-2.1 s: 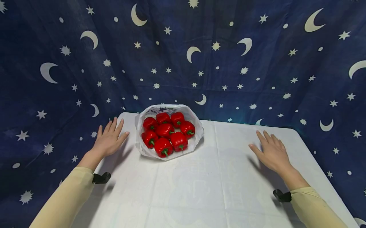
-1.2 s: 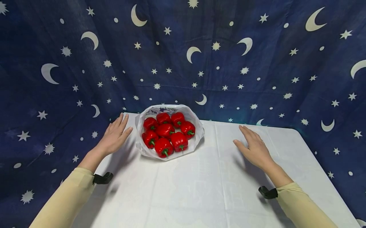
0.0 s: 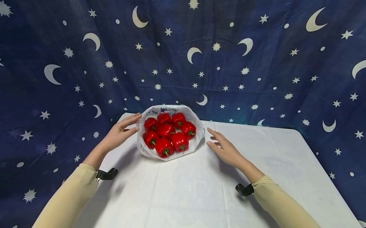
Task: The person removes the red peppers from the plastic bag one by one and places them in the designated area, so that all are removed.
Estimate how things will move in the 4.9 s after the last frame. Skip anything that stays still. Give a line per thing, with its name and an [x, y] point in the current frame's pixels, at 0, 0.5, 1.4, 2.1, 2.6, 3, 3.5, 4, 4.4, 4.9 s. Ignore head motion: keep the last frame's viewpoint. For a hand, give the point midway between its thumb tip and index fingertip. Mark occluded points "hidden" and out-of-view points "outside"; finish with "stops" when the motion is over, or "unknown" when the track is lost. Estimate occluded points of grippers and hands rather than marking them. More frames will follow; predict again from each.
right hand: [208, 136] [194, 136] [186, 140] [181, 140] stops

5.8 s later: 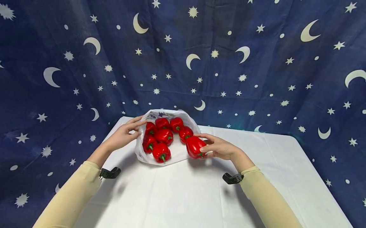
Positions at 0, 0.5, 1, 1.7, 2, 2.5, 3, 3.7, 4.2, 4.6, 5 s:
red bell pepper: [196, 147] [214, 140] [225, 134] [223, 135] stops
right hand: [199, 143] [218, 136] [228, 131] [226, 131] [226, 130] [225, 130] [226, 130] [228, 130] [233, 124] [233, 117] [213, 122]

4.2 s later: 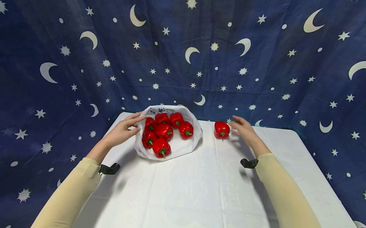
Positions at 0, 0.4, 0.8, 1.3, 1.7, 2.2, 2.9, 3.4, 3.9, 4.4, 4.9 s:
red bell pepper: [161, 148] [161, 148] [161, 148] [161, 148] [161, 148] [161, 148] [161, 148] [161, 148] [163, 148] [171, 147] [189, 141]
right hand: [233, 119] [233, 112] [213, 117] [182, 136] [171, 137] [166, 139] [163, 142] [162, 142] [164, 143] [172, 140] [192, 135]

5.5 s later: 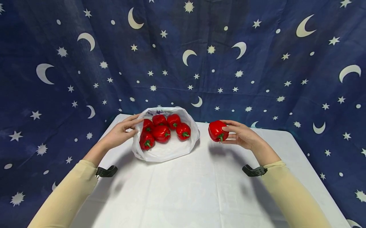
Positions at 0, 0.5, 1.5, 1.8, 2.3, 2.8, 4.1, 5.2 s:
red bell pepper: [218, 131] [235, 127] [238, 134] stops
right hand: [223, 125] [240, 121] [243, 128] [242, 128] [242, 128] [243, 128] [240, 116] [210, 126]

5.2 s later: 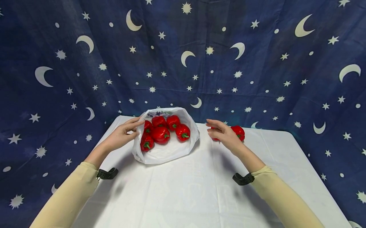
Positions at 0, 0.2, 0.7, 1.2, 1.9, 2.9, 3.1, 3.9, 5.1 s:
red bell pepper: [182, 132] [182, 132] [182, 132] [182, 132] [182, 133] [179, 141] stops
right hand: [209, 127] [202, 129] [186, 132] [178, 125] [182, 125] [178, 135] stops

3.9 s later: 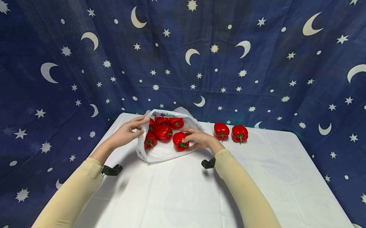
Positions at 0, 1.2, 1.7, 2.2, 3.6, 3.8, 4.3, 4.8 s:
red bell pepper: [181, 141] [181, 140] [184, 140] [205, 141] [262, 135] stops
right hand: [182, 136] [181, 136] [184, 135] [207, 136] [267, 129] stops

